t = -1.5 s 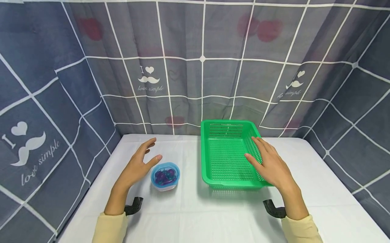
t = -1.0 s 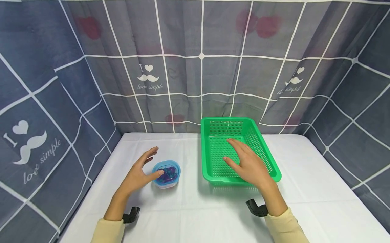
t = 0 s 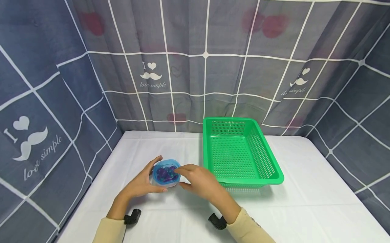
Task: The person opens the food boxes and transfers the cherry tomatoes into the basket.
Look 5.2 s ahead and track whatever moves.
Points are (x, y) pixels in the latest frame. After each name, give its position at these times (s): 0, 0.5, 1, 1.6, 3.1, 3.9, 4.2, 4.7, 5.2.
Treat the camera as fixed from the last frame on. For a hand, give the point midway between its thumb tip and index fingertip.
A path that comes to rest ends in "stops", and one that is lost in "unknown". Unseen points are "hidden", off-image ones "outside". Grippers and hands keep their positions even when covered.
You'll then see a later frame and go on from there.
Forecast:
blue plastic lid: (166, 172) (166, 172) (167, 172) (168, 172) (167, 219) (170, 220) stops
right hand: (175, 180) (172, 184) (172, 184) (173, 183) (179, 230) (180, 234) (177, 227) (178, 204) (174, 181)

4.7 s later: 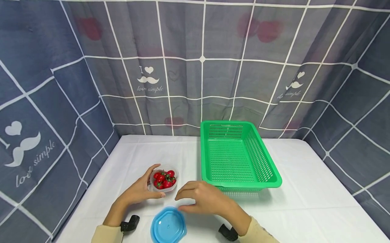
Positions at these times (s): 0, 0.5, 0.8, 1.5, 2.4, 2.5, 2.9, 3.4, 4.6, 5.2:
red cherry tomato: (161, 178) (161, 178) (161, 178) hidden (160, 178) (161, 177) (161, 177) (162, 174) (172, 161) (192, 149)
right hand: (175, 209) (171, 185) (166, 177) (158, 180) (157, 179) (157, 179) (157, 180) (157, 177) (167, 165) (186, 153)

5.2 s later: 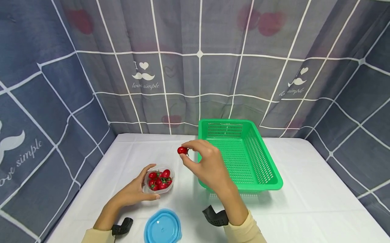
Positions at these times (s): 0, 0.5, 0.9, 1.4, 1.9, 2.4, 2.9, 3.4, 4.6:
red cherry tomato: (182, 151) (208, 141) (219, 141) (221, 146) (220, 147) (216, 182) stops
right hand: (180, 153) (209, 141) (220, 142) (222, 147) (221, 148) (218, 147) (209, 145) (195, 150) (163, 174)

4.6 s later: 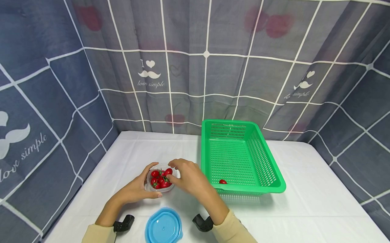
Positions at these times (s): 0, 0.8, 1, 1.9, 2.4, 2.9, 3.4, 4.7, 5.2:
red cherry tomato: (169, 180) (169, 181) (169, 181) (168, 181) (167, 175) (176, 164) (196, 151) (230, 144) (230, 145)
right hand: (166, 173) (162, 184) (162, 184) (162, 184) (163, 176) (174, 164) (195, 151) (232, 142) (232, 143)

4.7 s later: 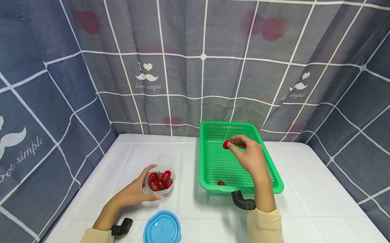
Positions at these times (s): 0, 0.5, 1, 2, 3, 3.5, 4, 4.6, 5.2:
red cherry tomato: (227, 144) (228, 146) (209, 160) stops
right hand: (229, 143) (230, 144) (228, 145) (204, 149) (171, 168) (164, 176) (163, 180) stops

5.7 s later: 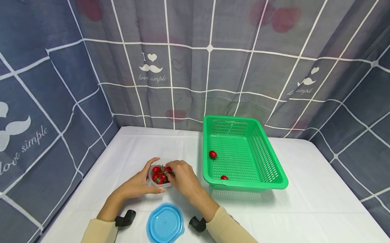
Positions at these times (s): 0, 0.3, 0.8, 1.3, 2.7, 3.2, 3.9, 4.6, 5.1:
red cherry tomato: (168, 169) (168, 170) (167, 170) (166, 171) (175, 156) (189, 150) (216, 138) (234, 132) (244, 129)
right hand: (164, 172) (165, 172) (164, 173) (162, 173) (172, 160) (187, 153) (215, 140) (235, 133) (245, 130)

